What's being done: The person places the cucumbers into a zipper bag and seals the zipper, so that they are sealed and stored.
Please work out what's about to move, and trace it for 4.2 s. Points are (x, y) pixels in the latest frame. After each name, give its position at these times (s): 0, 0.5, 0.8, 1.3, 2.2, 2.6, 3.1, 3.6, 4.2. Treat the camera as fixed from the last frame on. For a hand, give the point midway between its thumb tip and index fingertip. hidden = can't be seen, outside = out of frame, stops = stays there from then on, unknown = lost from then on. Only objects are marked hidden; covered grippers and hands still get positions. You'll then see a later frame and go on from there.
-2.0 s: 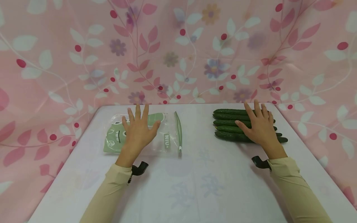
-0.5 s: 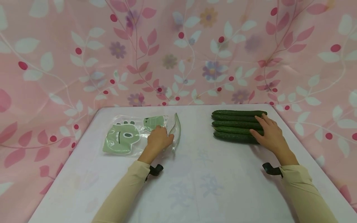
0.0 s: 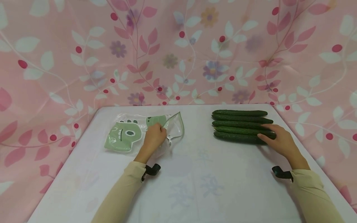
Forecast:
dark green cucumber: (245, 138) (246, 138) (248, 139) (248, 139) (245, 133) (240, 128) (231, 123) (223, 123) (214, 122)
left hand: (161, 132) (157, 128) (155, 127) (158, 127) (159, 126) stops
right hand: (260, 132) (263, 137) (265, 140) (266, 143) (262, 138) (258, 133) (249, 127) (241, 126) (232, 124)

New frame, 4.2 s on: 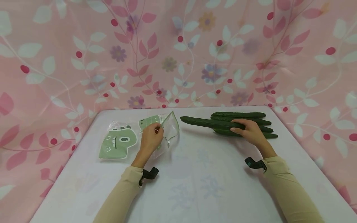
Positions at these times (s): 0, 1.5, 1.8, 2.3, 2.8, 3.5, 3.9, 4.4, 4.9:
dark green cucumber: (213, 124) (193, 128) (188, 127) (182, 128) (179, 129) (185, 133) (187, 133) (183, 131) (179, 130)
left hand: (161, 128) (164, 129) (165, 130) (166, 128) (169, 129) stops
right hand: (231, 125) (212, 128) (208, 128) (202, 129) (196, 131) (204, 135) (206, 135) (203, 134) (201, 132)

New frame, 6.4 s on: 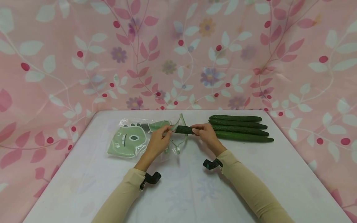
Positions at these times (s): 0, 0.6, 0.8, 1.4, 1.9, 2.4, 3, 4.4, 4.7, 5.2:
dark green cucumber: (169, 129) (165, 128) (165, 127) (166, 130) (164, 128) (158, 128) (157, 129) stops
right hand: (190, 129) (187, 128) (187, 130) (188, 135) (187, 131) (181, 129) (181, 130) (230, 124) (239, 122) (253, 126)

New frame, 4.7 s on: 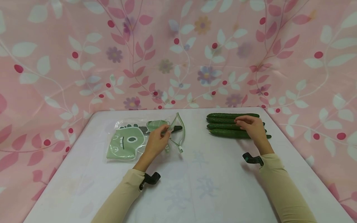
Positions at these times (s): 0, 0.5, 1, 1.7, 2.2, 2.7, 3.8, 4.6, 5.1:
green cucumber with pointed tip: (240, 134) (240, 134) (240, 134) (239, 134) (239, 133) (238, 133) (231, 127) (222, 126) (214, 126)
right hand: (236, 120) (250, 123) (257, 132) (259, 136) (259, 135) (259, 133) (251, 128) (242, 125) (234, 125)

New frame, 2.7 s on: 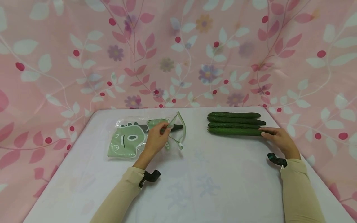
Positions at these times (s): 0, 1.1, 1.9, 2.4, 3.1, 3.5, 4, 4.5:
green cucumber with pointed tip: (239, 132) (232, 126) (223, 125) (215, 125) (205, 126) (200, 128) (192, 128) (186, 130)
right hand: (260, 132) (252, 127) (243, 124) (235, 124) (226, 125) (221, 126) (214, 127) (207, 128)

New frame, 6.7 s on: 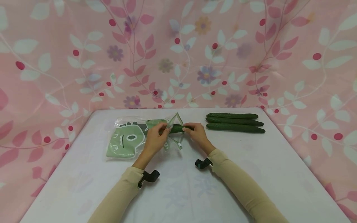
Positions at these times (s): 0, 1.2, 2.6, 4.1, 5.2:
green cucumber with pointed tip: (160, 130) (160, 134) (154, 134) stops
right hand: (181, 127) (188, 131) (179, 130) (241, 121) (253, 130)

